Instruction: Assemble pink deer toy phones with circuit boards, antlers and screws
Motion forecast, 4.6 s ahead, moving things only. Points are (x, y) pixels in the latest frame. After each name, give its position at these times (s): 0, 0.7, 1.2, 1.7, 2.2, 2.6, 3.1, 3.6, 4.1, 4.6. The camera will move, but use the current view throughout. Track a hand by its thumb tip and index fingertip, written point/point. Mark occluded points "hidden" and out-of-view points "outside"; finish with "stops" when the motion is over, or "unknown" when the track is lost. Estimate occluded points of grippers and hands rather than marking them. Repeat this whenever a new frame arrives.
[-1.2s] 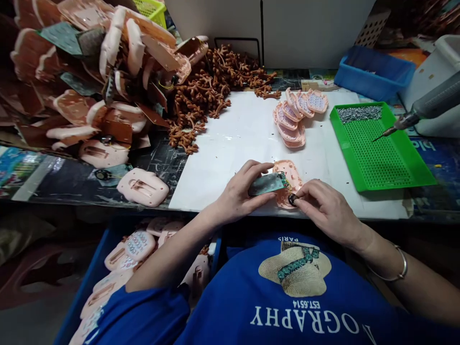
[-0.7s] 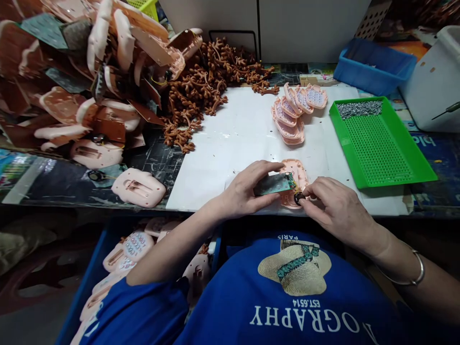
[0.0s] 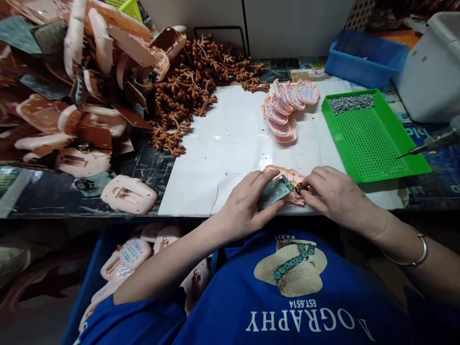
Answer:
green circuit board with wired speaker: (276, 192) (277, 191) (278, 194) (292, 184) (321, 166) (323, 168) (328, 182) (332, 179) (333, 176) (330, 172)
pink toy phone shell: (289, 185) (291, 183) (295, 186) (300, 189) (298, 179) stops
left hand: (282, 203)/(286, 173) (286, 201)/(288, 168) (281, 196)/(295, 151) (283, 206)/(297, 156) (294, 196)/(292, 182) (304, 198)/(290, 186) (305, 182)/(308, 173) (301, 187)/(300, 182) (298, 182)/(298, 180) (306, 185)/(303, 181)
right hand: (302, 190)/(307, 190) (300, 188)/(304, 191) (284, 201)/(274, 178) (294, 183)/(292, 176) (316, 172)/(319, 171) (314, 172)/(315, 174) (317, 185)/(324, 181) (322, 184)/(324, 183) (323, 182)/(325, 178) (323, 178)/(326, 175)

